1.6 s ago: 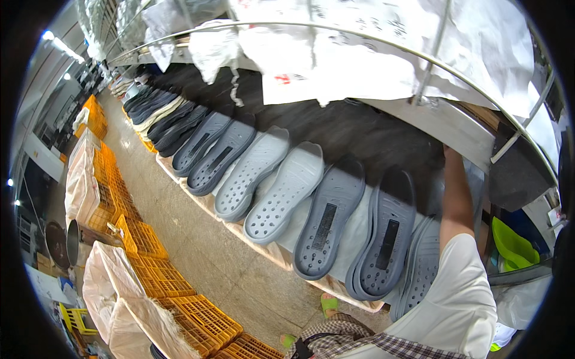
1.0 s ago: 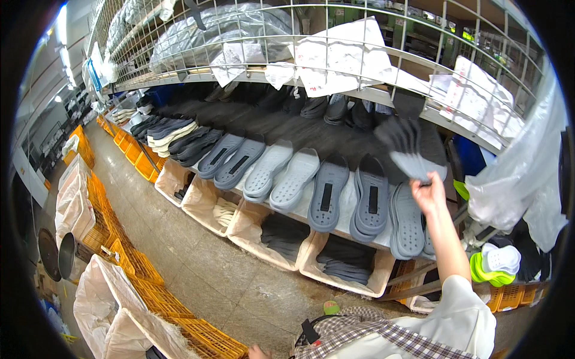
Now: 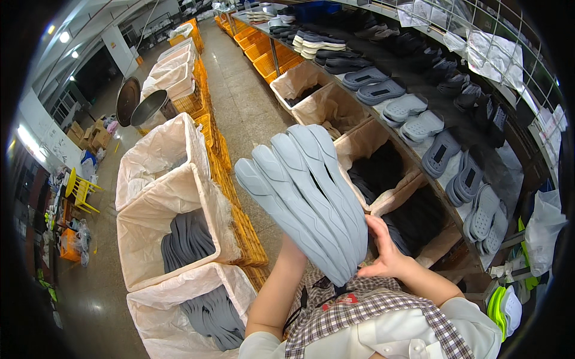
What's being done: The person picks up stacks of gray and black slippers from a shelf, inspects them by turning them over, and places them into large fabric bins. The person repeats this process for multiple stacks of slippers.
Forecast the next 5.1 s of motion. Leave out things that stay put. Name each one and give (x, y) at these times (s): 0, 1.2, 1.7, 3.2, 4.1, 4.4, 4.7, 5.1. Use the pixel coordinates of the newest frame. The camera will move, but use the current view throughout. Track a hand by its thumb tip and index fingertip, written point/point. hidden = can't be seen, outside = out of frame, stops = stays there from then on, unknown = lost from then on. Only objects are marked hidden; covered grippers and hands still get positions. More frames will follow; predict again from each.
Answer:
stack of light gray slipper soles: (310, 199) (322, 202) (330, 200) (347, 218) (251, 264) (188, 324) (175, 334) (203, 334)
right hand: (355, 276)/(366, 218) (370, 228)/(363, 199) (361, 233)/(361, 197) (380, 234)/(367, 215) (293, 266)/(295, 214) (237, 298)/(223, 265) (241, 319)/(227, 309) (241, 314)/(236, 309)

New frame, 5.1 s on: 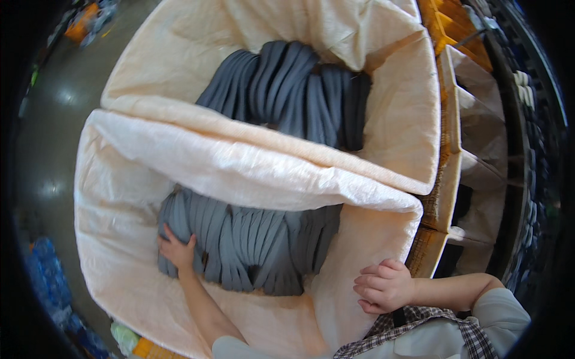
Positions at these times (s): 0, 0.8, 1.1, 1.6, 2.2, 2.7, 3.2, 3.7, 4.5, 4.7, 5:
stack of dark gray slipper soles: (538, 268) (538, 268) (538, 268) hidden hidden (523, 272) (540, 184) (541, 129) (544, 137) (540, 136) (538, 132)
left hand: (193, 237)/(163, 224) (429, 178)/(411, 112) (516, 204)/(528, 179) (504, 217)/(514, 206) (487, 214)/(490, 201) (489, 200)/(490, 190) (550, 186)/(541, 168) (539, 128)/(532, 121) (530, 138)/(524, 132) (522, 141)/(520, 136) (523, 140)/(519, 130)
right hand: (363, 298)/(361, 288) (480, 263)/(474, 260) (533, 256)/(535, 254) (513, 272)/(509, 271) (516, 270)/(513, 267) (521, 290)/(519, 284) (540, 234)/(538, 218) (551, 180)/(542, 163) (552, 179)/(545, 156) (548, 179)/(542, 157) (537, 178)/(541, 159)

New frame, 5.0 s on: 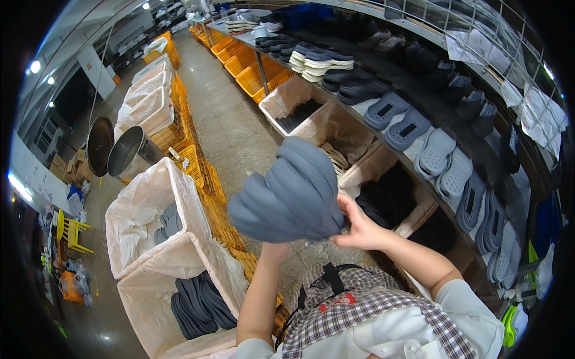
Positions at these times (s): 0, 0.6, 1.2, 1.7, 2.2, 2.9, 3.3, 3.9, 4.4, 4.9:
stack of dark gray slipper soles: (289, 196) (319, 221) (326, 217) (331, 218) (346, 222) (464, 193) (476, 197) (486, 197) stops
stack of dark gray slipper soles: (511, 151) (511, 151) (511, 151) (511, 151) (511, 151) (511, 151) hidden hidden hidden (396, 156)
left hand: (292, 217)/(288, 204) (325, 215)/(336, 207) (325, 216)/(339, 210) (332, 210)/(346, 205) (326, 209)/(340, 207) (459, 174)/(461, 188) (480, 183)/(472, 190) (493, 190)/(494, 178) (467, 180)/(468, 161) (389, 138)/(394, 141)
right hand: (331, 237)/(330, 195) (357, 216)/(346, 215) (367, 238)/(354, 208) (375, 241)/(358, 212) (430, 216)/(431, 213) (489, 234)/(486, 229) (512, 213)/(512, 209) (510, 188)/(510, 191) (535, 167)/(528, 161) (439, 216)/(453, 173)

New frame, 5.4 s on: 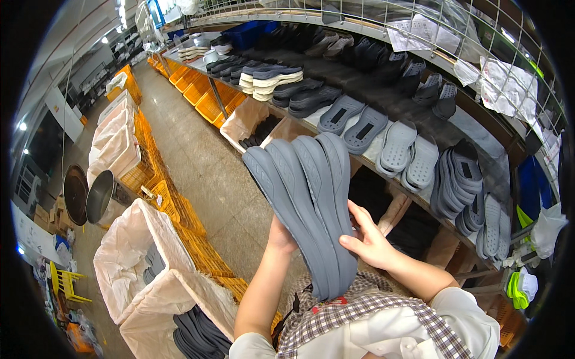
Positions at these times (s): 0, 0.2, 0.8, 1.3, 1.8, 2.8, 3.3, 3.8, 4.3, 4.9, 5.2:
stack of dark gray slipper soles: (310, 208) (306, 218) (301, 208) (302, 231) (319, 234) (319, 227) (297, 233) (250, 257) (250, 230) (218, 204) (199, 198)
single dark gray sole with black strip: (476, 212) (476, 212) (476, 212) (476, 212) (476, 212) (475, 200) (413, 222) (280, 244) hidden hidden hidden
left hand: (282, 204)/(306, 191) (283, 211)/(305, 198) (279, 215)/(292, 200) (290, 237)/(307, 228) (303, 238)/(316, 230) (317, 225)/(328, 216) (301, 227)/(317, 215) (239, 252)/(262, 243) (207, 226)/(190, 226) (186, 224)/(190, 220) (171, 219)/(173, 213)
right hand: (342, 240)/(347, 202) (334, 241)/(341, 204) (328, 254)/(334, 201) (353, 241)/(337, 221) (348, 263)/(344, 221) (484, 209)/(486, 211) (432, 257)/(435, 239) (270, 262)/(283, 240) (248, 207)/(243, 222) (212, 209)/(215, 222) (193, 199)/(197, 212)

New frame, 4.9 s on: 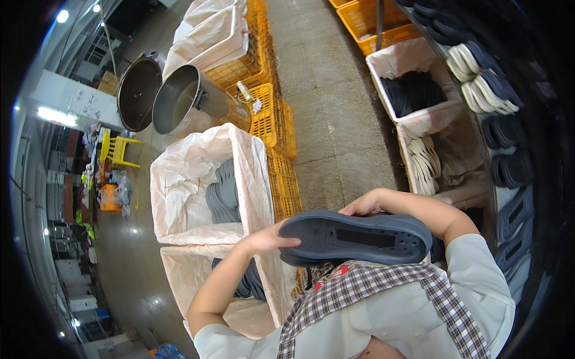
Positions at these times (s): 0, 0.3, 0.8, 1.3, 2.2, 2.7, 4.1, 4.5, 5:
stack of dark gray slipper soles: (355, 238) (333, 208) (348, 213) (381, 249) (350, 201) (157, 116) (165, 99) (161, 124) (140, 178)
single dark gray sole with black strip: hidden hidden (366, 181) (399, 191) hidden hidden hidden hidden hidden
left hand: (300, 242)/(303, 221) (278, 214)/(282, 194) (284, 186)/(303, 163) (322, 214)/(350, 196) (297, 198)/(308, 172) (149, 145)/(141, 142) (145, 121)/(145, 105) (145, 140)/(143, 127) (143, 209)/(142, 210)
right hand: (338, 216)/(331, 227) (318, 188)/(314, 197) (357, 181)/(351, 186) (411, 188)/(400, 187) (361, 181)/(349, 177) (326, 123)/(327, 124) (345, 176)/(348, 174) (371, 200)/(373, 197) (398, 219)/(397, 215)

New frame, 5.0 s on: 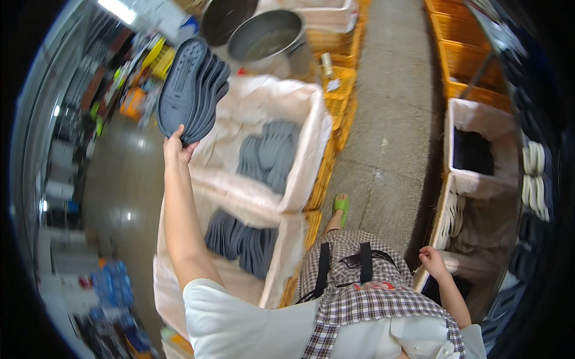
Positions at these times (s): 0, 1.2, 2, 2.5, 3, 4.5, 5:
stack of dark gray slipper soles: outside outside outside outside outside outside (309, 329)
stack of dark gray slipper soles: (191, 92) (198, 216) (221, 217) (218, 224) stops
left hand: (180, 125)/(176, 126) (188, 236)/(180, 228) (223, 252)/(213, 237) (211, 227)/(200, 226) (260, 240)/(244, 219) outside (311, 317)/(332, 307)
right hand: (420, 257)/(420, 253) (220, 238)/(217, 226) (230, 247)/(226, 243) (228, 275)/(226, 271) (346, 341)/(348, 336) outside outside/(339, 334)

